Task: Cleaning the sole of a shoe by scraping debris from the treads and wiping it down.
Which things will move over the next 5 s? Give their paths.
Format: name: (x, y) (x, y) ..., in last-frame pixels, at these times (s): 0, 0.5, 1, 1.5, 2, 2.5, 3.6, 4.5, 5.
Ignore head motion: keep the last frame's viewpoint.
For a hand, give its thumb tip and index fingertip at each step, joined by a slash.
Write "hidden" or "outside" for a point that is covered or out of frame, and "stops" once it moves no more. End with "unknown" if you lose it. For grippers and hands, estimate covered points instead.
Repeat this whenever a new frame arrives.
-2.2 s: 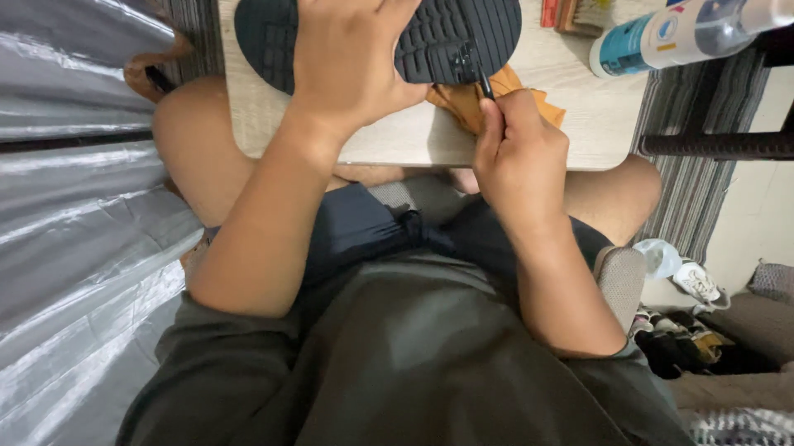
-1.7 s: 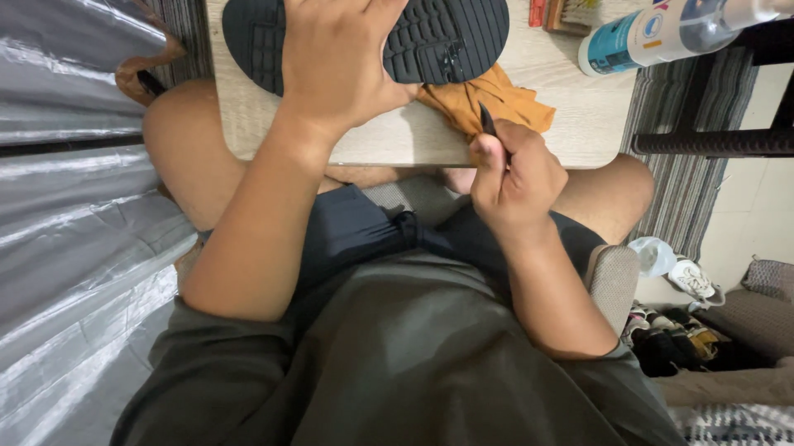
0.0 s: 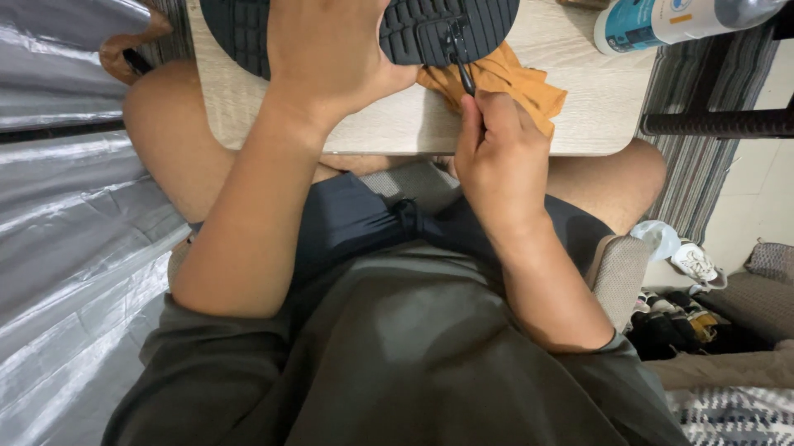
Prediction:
thin black scraping tool: (469, 84) (468, 82) (465, 76) (467, 72) (468, 80) (466, 77) stops
right hand: (470, 101)/(476, 104) (468, 97)/(474, 105) (466, 94)/(473, 91) (466, 88)/(475, 107) (469, 95)/(474, 101) (467, 90)/(472, 105) stops

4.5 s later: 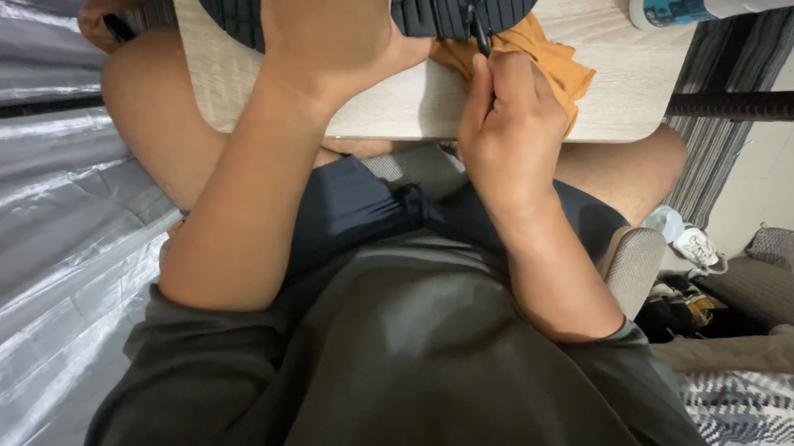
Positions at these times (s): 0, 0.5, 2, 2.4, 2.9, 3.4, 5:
black shoe: (366, 7) (365, 4) (365, 9) (368, 11) outside outside outside
thin black scraping tool: (484, 46) (488, 52) (483, 39) (484, 39) (528, 23) outside outside
orange cloth: (531, 52) (531, 52) (531, 52) (531, 52) (531, 52) (477, 80) (465, 97)
left hand: (345, 99)/(334, 69) (343, 97)/(333, 67) (344, 106)/(340, 75) (380, 72)/(380, 26) unknown
right hand: (487, 59)/(492, 84) (488, 65)/(495, 86) (484, 50)/(492, 74) (493, 45)/(501, 67) outside/(622, 5) (507, 56)/(515, 36) (496, 1)/outside

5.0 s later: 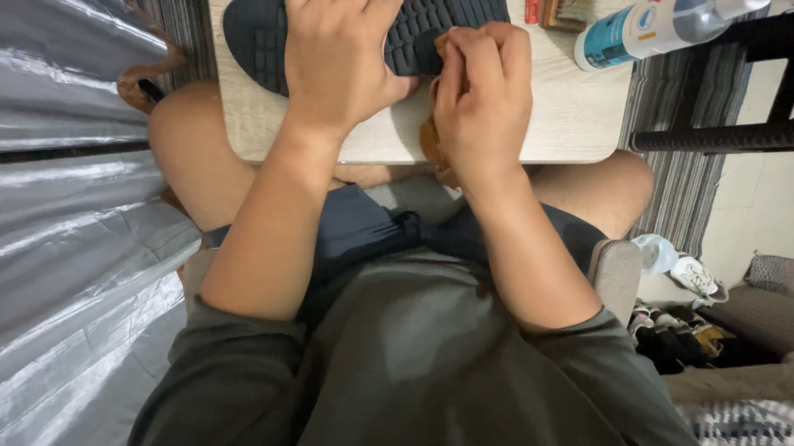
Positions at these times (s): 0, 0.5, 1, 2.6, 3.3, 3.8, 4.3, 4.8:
black shoe: (366, 33) (366, 32) (366, 37) (366, 37) (364, 37) (363, 37) (363, 43) (350, 110)
orange cloth: (438, 105) (444, 122) (434, 131) (471, 78) (466, 113) (498, 184) (507, 186) (507, 191)
left hand: (406, 63)/outside (403, 64)/(402, 4) stops
right hand: (462, 46)/(455, 42) (459, 77)/(463, 83) (446, 59)/(451, 56) (439, 71)/(434, 33) (470, 140)/(464, 104) (547, 143)/(551, 124) (533, 178)/(541, 113) (500, 123)/(527, 43)

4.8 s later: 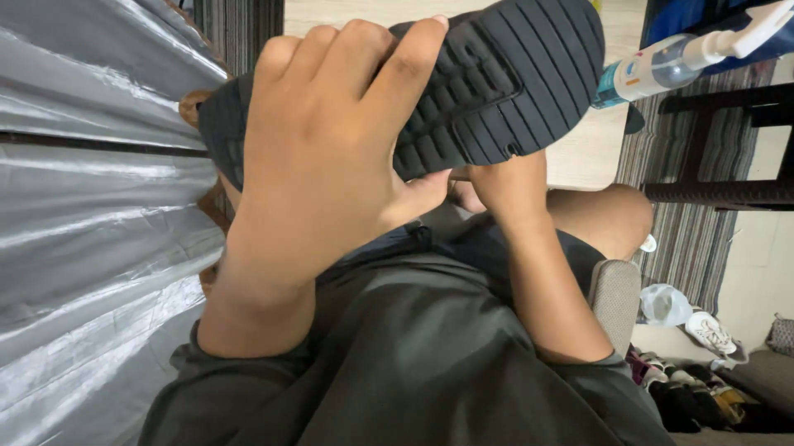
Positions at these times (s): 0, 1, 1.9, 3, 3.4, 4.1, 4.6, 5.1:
black shoe: (403, 102) (425, 107) (406, 109) (397, 111) (397, 113) (401, 116) (406, 115) (397, 100)
orange cloth: (515, 189) (510, 180) (460, 100) (474, 82) (470, 78) (484, 75) (482, 193) (451, 75)
left hand: (445, 166)/(430, 34) (515, 175)/(460, 28) (440, 133)/(417, 65) (437, 138)/(410, 68) (437, 139)/(412, 69) (440, 143)/(419, 69) (444, 150)/(434, 63) (408, 158)/(399, 73)
right hand: (512, 138)/(535, 76) (552, 152)/(594, 103) (456, 121)/(451, 89) (472, 101)/(474, 95) (464, 99)/(466, 97) (480, 105)/(479, 75) (493, 178)/(485, 161) (426, 113)/(437, 75)

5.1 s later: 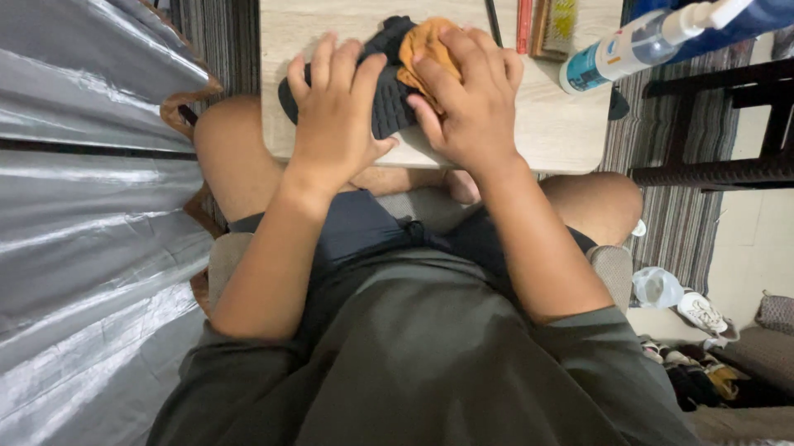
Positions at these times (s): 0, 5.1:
orange cloth: (431, 56) outside

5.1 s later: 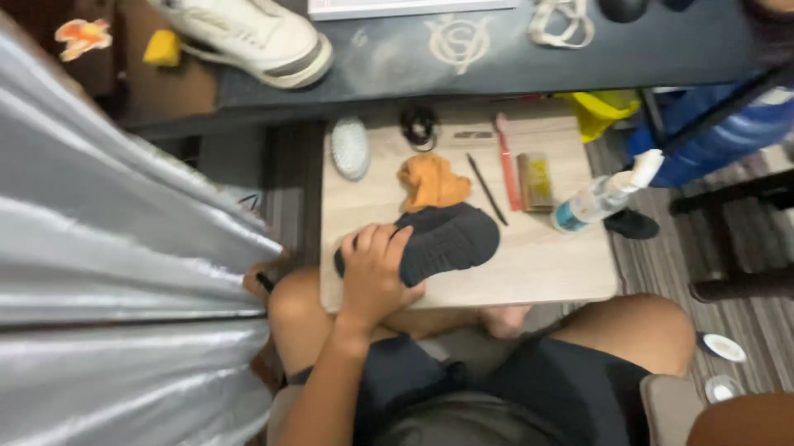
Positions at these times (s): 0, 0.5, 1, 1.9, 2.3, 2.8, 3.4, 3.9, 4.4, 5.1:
left hand: (428, 288)/(408, 234) (428, 290)/(407, 237) (431, 282)/(409, 234) (452, 274)/(427, 224) (446, 275)/(431, 225) (447, 280)/(432, 233) (445, 279)/(431, 232) (443, 282)/(432, 235) (445, 284)/(435, 241) (453, 288)/(435, 238)

